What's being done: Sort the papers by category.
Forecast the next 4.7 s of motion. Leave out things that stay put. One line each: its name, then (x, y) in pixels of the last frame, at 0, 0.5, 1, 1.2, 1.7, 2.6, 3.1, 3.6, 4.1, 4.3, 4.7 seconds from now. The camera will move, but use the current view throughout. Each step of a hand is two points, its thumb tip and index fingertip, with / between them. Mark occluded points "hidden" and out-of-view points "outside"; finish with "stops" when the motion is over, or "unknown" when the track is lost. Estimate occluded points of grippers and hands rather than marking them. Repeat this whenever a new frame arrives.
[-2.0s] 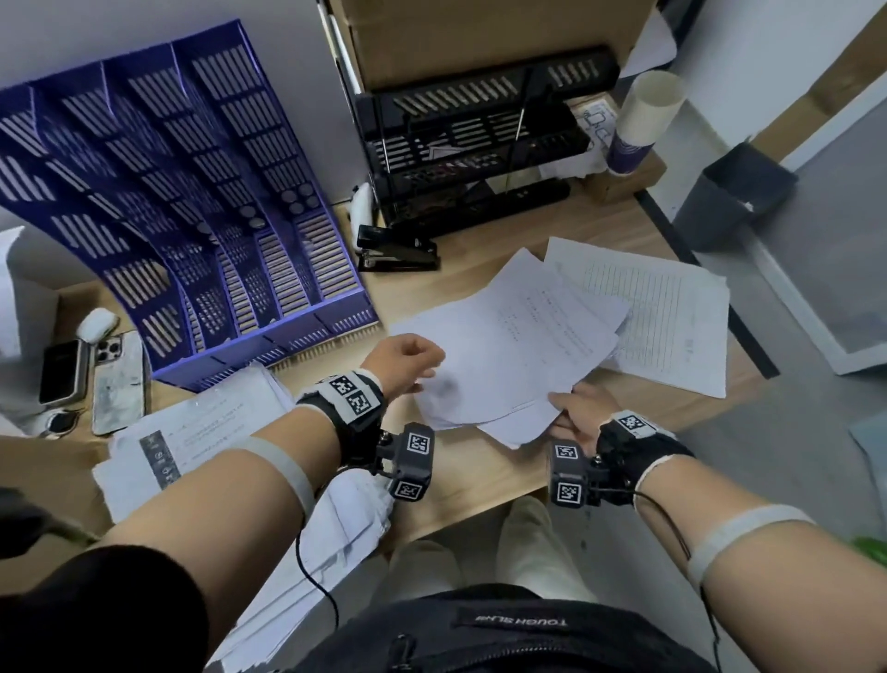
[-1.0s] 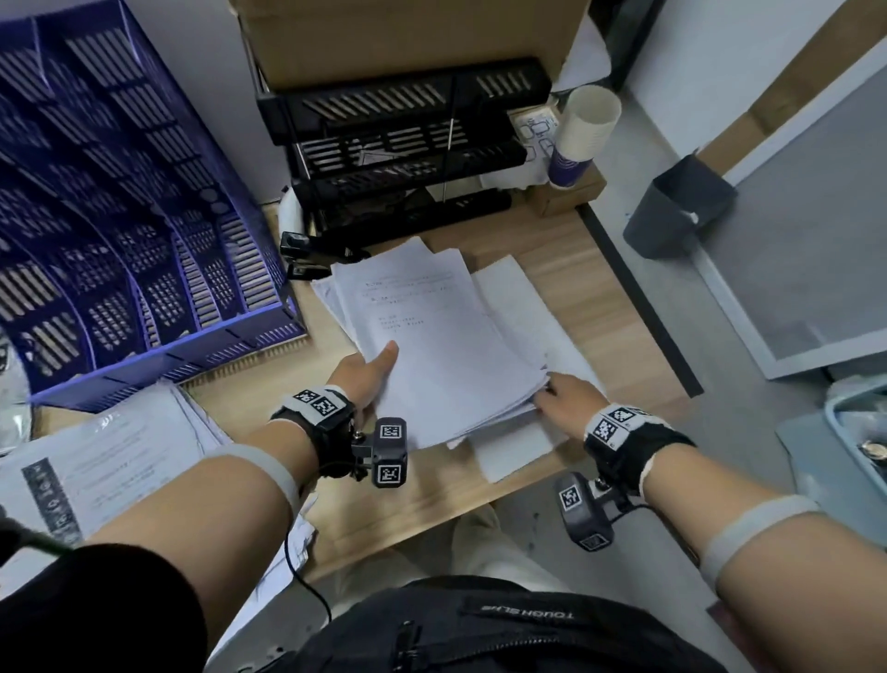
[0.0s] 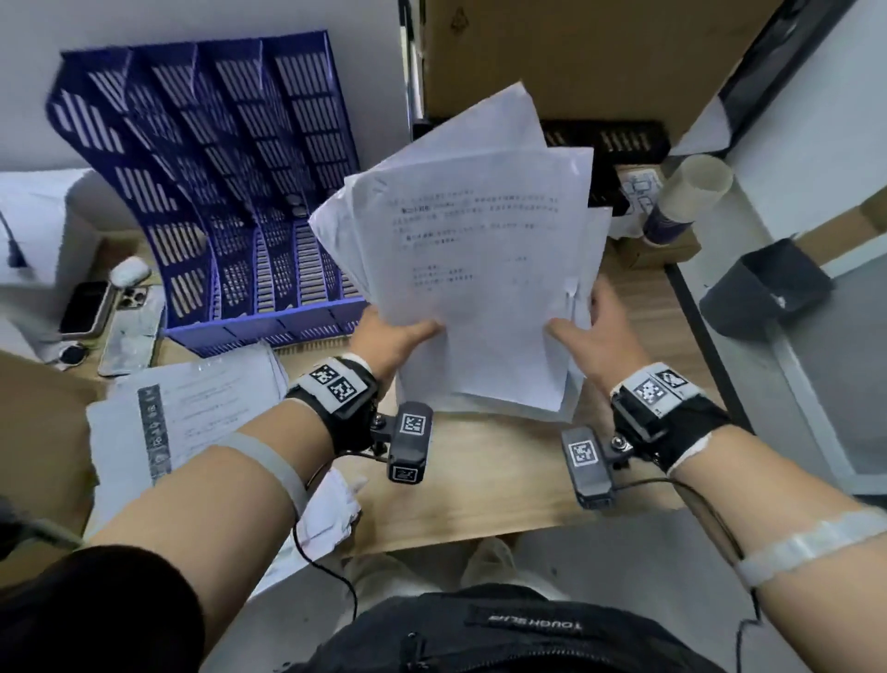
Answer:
white document with short paragraphs: (478, 271) (460, 313) (462, 325) (399, 338) (224, 474) (230, 433) (293, 336) (337, 419) (353, 444) (354, 443) (379, 438)
left hand: (442, 330)/(431, 307) (417, 302)/(399, 287) (406, 300)/(402, 303) (325, 294)/(330, 295) (158, 459)/(128, 458) (176, 450)/(186, 424) (252, 382)/(234, 344) (287, 405)/(291, 403) (280, 434)/(279, 426) (275, 432)/(276, 433) (293, 424)/(280, 397)
right hand: (550, 323)/(561, 282) (505, 323)/(516, 289) (500, 352)/(496, 339) (454, 354)/(450, 348) (284, 458)/(304, 426) (273, 425)/(274, 392) (324, 380)/(316, 358) (386, 382)/(393, 363) (417, 444)/(420, 432) (411, 441)/(418, 433) (449, 419)/(453, 419)

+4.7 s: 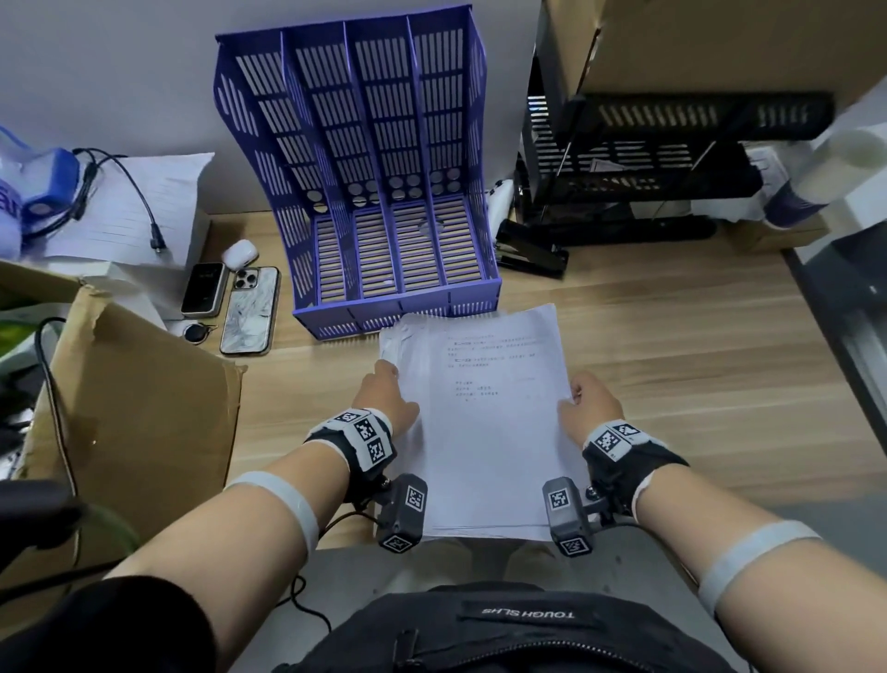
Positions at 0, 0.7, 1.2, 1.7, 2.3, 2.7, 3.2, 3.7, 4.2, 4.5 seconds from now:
white document with short paragraphs: (492, 420) (569, 418) (739, 383) (774, 378) (774, 378) (774, 378) (774, 378) hidden hidden hidden
contract with title cover page: hidden (441, 391) (441, 391) (441, 391) (455, 425) (456, 432) (580, 394) (785, 367) stops
table form sheet: hidden hidden hidden hidden hidden hidden (444, 394) (444, 394) (444, 394) (437, 429)
left hand: (412, 404)/(395, 377) (513, 399)/(516, 390) (676, 374)/(659, 353) (560, 353)/(569, 343) (388, 427)/(391, 419) (395, 424)/(400, 424) (529, 375)/(507, 345) (745, 360)/(719, 320) (429, 401)/(412, 374) (362, 455)/(362, 453)
right hand: (568, 403)/(571, 404) (629, 409)/(623, 401) (831, 382)/(816, 377) (696, 385)/(684, 383) (506, 413)/(510, 409) (510, 420)/(507, 412) (654, 423)/(644, 400) outside (582, 420)/(574, 405) (510, 435)/(510, 433)

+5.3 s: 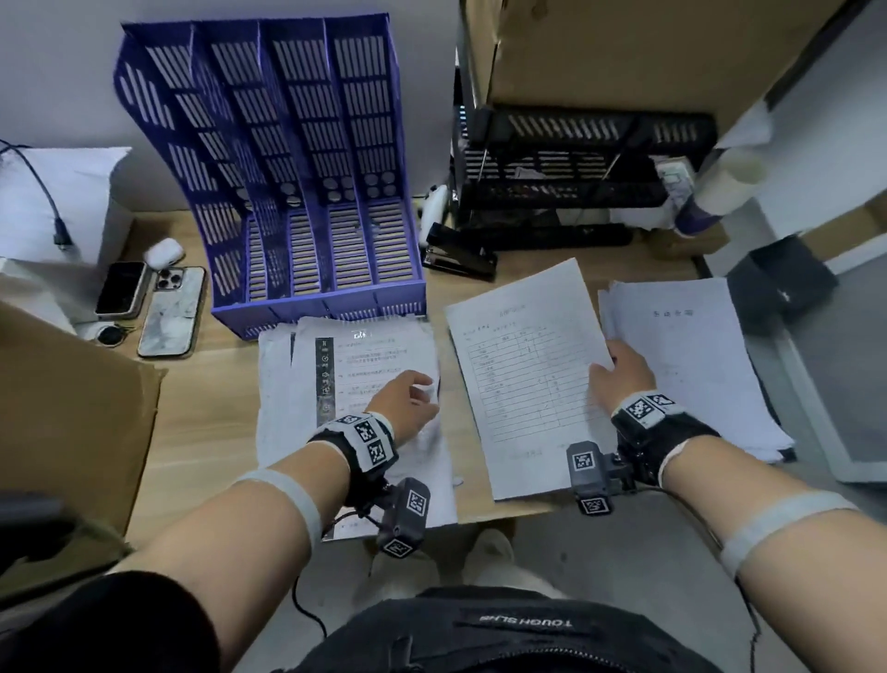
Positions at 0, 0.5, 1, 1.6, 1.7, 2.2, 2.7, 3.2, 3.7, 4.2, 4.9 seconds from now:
sheet with black stripe: (367, 409) (367, 423) (418, 416) (397, 418) (403, 418) (408, 415) (390, 423) (408, 422) (352, 439) (420, 387) (420, 387)
printed text sheet: hidden hidden hidden hidden hidden hidden (287, 391) (307, 413) (262, 417) (245, 450) (254, 456)
left hand: (432, 405)/(428, 384) (322, 420)/(294, 405) (309, 429)/(302, 404) (294, 428)/(289, 400) (295, 428)/(282, 402) (299, 423)/(291, 389) (353, 414)/(322, 403) (280, 431)/(244, 423) (259, 441)/(260, 439) (176, 457)/(164, 447) (211, 468)/(206, 447)
right hand: (599, 364)/(591, 347) (484, 424)/(478, 419) (477, 408)/(474, 413) (445, 414)/(448, 399) (456, 413)/(455, 401) (457, 413)/(454, 402) (433, 427)/(439, 408) (453, 422)/(454, 401) (398, 433)/(406, 412) (454, 418)/(477, 382) (322, 460)/(334, 451)

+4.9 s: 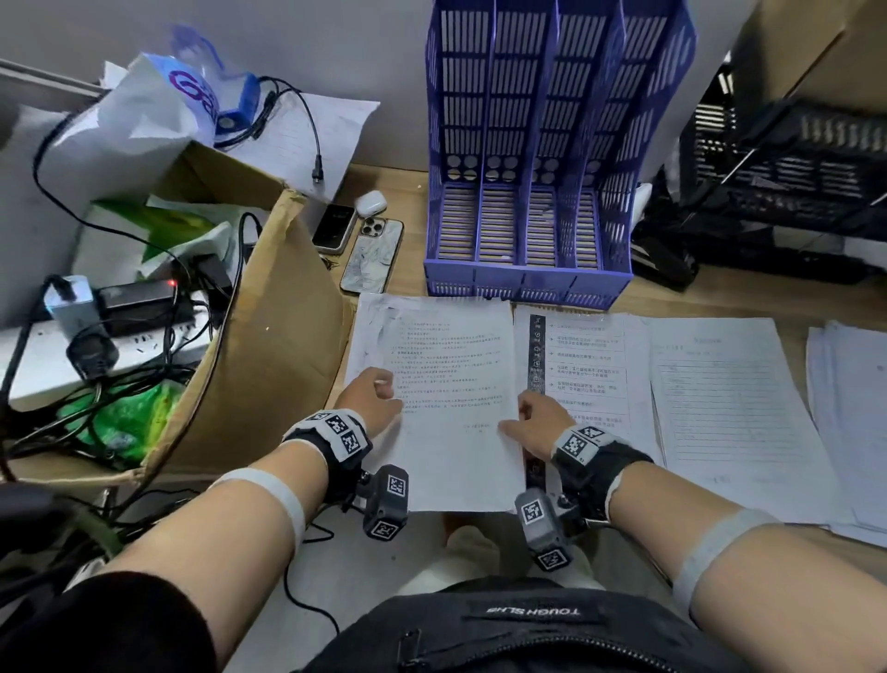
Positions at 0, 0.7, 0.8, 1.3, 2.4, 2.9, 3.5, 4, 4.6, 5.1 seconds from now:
table form sheet: (735, 416) (735, 416) (735, 416) (735, 416) (735, 416) (735, 416) (754, 408) (749, 414) stops
printed text sheet: (443, 402) (512, 408) (526, 404) (696, 408) outside outside outside outside stops
worksheet with small pictures: hidden (400, 363) (400, 363) (400, 363) (400, 363) (400, 363) (400, 363) (400, 363) (423, 394) (429, 397)
left hand: (397, 403)/(391, 383) (467, 395)/(437, 399) (484, 389)/(455, 385) (645, 386)/(601, 392) outside (786, 447)/(794, 435) (800, 439)/(801, 428) (646, 391)/(646, 376) (368, 420)/(345, 406) (357, 424)/(360, 403)
right hand: (502, 425)/(513, 419) (586, 436)/(564, 409) (597, 441)/(577, 423) (770, 443)/(756, 426) outside outside outside (765, 392)/(765, 369) (501, 429)/(500, 412) (489, 423)/(504, 411)

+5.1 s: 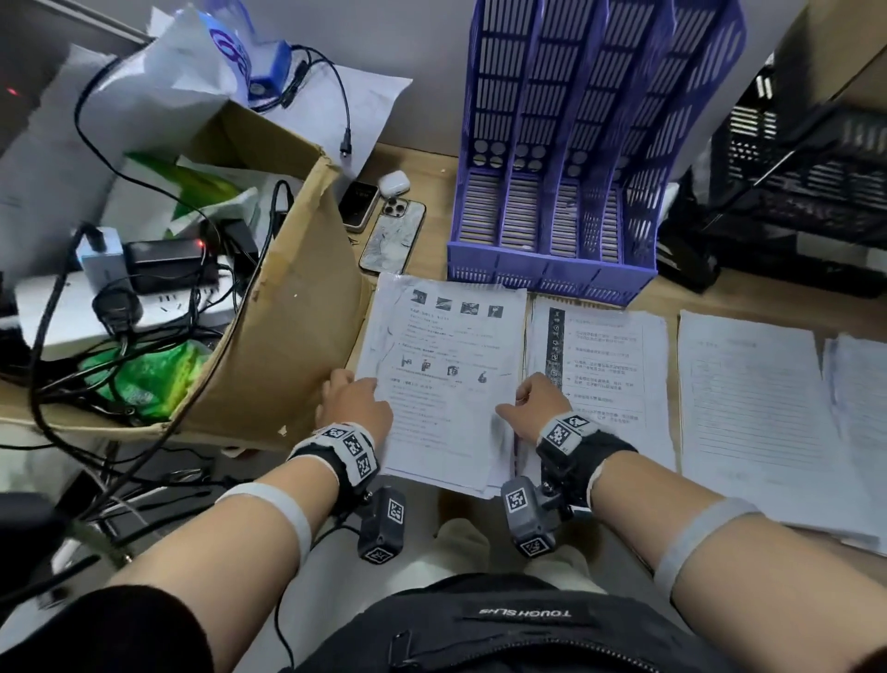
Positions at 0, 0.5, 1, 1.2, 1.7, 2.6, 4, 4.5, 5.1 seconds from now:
worksheet with small pictures: (441, 382) (484, 388) (526, 387) (546, 383) (564, 388) (451, 432) (414, 316) stops
sheet with long paragraphs: hidden (407, 351) (407, 351) (432, 361) (446, 366) (473, 223) (530, 402) (585, 376) (660, 372)
left hand: (372, 401)/(375, 382) (409, 388)/(392, 354) (421, 380)/(405, 346) (430, 386)/(370, 338) (418, 381)/(395, 375) (392, 237)/(390, 214) (446, 380)/(444, 366) (543, 304)/(529, 283) (593, 325)/(593, 327)
right hand: (504, 408)/(519, 398) (562, 414)/(559, 409) (600, 425)/(592, 420) (621, 431)/(611, 426) (645, 435)/(644, 430) (522, 392)/(512, 392) (602, 418)/(600, 413) (664, 353)/(648, 358) (750, 394)/(740, 378)

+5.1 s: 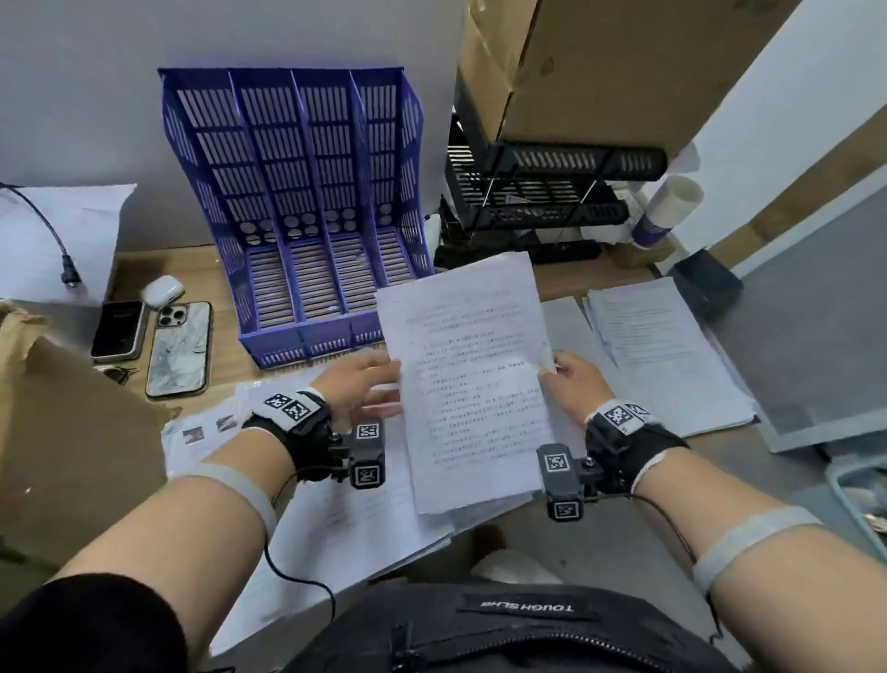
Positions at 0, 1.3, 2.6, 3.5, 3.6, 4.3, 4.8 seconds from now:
sheet with long paragraphs: (471, 382) (652, 354) (652, 354) hidden hidden hidden hidden
titled text sheet: (340, 534) (340, 534) (394, 452) (635, 345) (654, 338) (651, 356) (651, 356)
sheet with dense gray print: hidden hidden (302, 445) (302, 445) (302, 445) (302, 445) (356, 471)
left hand: (401, 367)/(403, 367) (599, 334)/(587, 319) (333, 459)/(340, 452) (617, 346)/(610, 331) (643, 345)/(636, 327) (439, 387)/(447, 368) (281, 496)/(278, 491)
right hand: (537, 371)/(527, 360) (713, 342)/(702, 333) (441, 413)/(446, 410) (722, 353)/(705, 337) (745, 347)/(730, 327) (546, 388)/(531, 383) (421, 467)/(427, 468)

